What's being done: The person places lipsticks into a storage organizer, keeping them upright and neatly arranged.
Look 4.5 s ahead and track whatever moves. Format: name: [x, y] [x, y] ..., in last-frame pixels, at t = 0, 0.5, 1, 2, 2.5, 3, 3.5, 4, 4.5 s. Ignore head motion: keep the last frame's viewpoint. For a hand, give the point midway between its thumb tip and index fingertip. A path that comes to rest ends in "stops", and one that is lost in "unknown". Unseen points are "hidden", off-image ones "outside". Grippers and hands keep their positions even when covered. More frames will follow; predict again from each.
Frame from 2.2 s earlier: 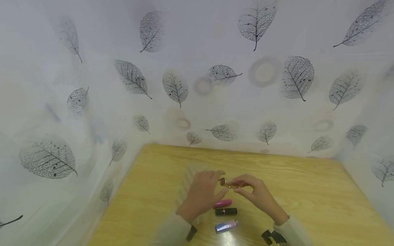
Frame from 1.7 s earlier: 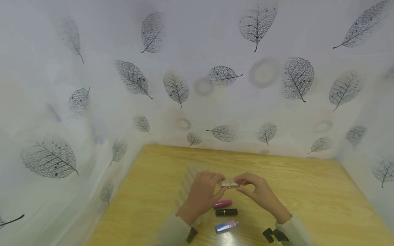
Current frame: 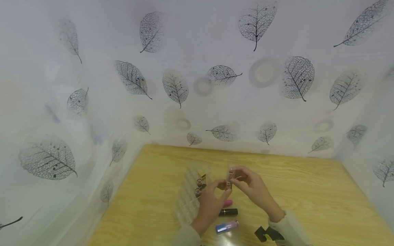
rose-gold metallic lipstick: [230, 178] [232, 180] [232, 181] [227, 182] [223, 186] [210, 191] [204, 193] [202, 194] [201, 196]
left hand: [231, 187] [202, 182] [180, 176] [178, 175] [183, 175] stops
right hand: [231, 176] [233, 176] [233, 177] [228, 178] [223, 184] [209, 189] [202, 191] [201, 193] [199, 196]

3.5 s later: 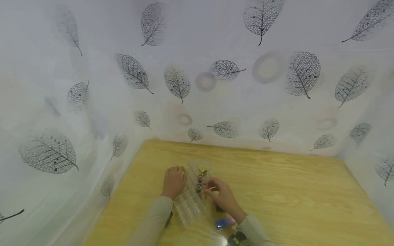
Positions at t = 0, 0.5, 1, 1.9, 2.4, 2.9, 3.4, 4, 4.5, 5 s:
right hand: [203, 188] [202, 189] [200, 192] [202, 196] [202, 195] [210, 194] [223, 200] [223, 214] [221, 221] [222, 223]

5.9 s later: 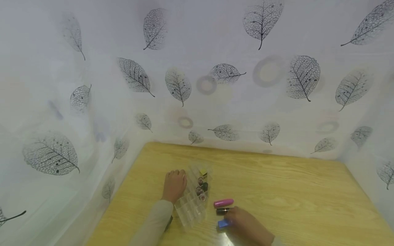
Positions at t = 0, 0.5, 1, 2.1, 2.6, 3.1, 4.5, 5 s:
blue and pink gradient lipstick: [225, 223] [235, 201] [237, 190] [239, 190] [240, 188] [237, 188] [229, 184] [223, 181]
left hand: [184, 175] [184, 175] [184, 174] [236, 192] [235, 192] [234, 194] [189, 175] [187, 177]
right hand: [224, 227] [237, 203] [239, 191] [240, 192] [242, 192] [238, 189] [226, 183] [220, 180]

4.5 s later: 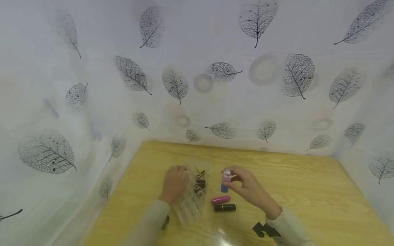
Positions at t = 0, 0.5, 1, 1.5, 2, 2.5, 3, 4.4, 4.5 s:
blue and pink gradient lipstick: [226, 181] [220, 178] [213, 170] [207, 169] [205, 171] [205, 171] [206, 173] [204, 177] [204, 177]
right hand: [223, 179] [217, 177] [210, 168] [204, 168] [202, 170] [203, 170] [203, 174] [211, 176] [213, 178]

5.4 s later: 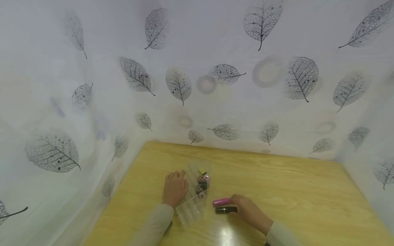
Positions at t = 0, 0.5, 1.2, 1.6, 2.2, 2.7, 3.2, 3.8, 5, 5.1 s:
black lipstick with gold band: [226, 210] [226, 211] [226, 212] [225, 214] [226, 213] [226, 203] [227, 189] [232, 180] [236, 180] [236, 180]
right hand: [229, 209] [226, 210] [228, 213] [227, 214] [227, 214] [228, 205] [229, 192] [233, 183] [237, 183] [237, 183]

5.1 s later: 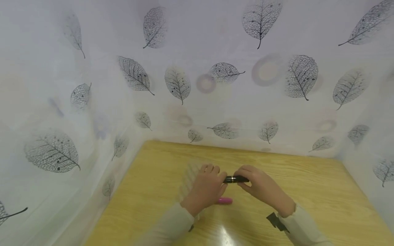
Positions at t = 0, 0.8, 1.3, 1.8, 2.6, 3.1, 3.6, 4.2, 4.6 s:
black lipstick with gold band: [236, 179] [231, 178] [230, 179] [231, 178] [226, 179] [211, 177] [197, 174] [195, 176] [194, 177]
left hand: [225, 181] [232, 189] [231, 190] [205, 187] [181, 180] stops
right hand: [236, 181] [231, 176] [228, 179] [230, 178] [225, 180] [209, 177] [195, 174] [192, 176] [191, 179]

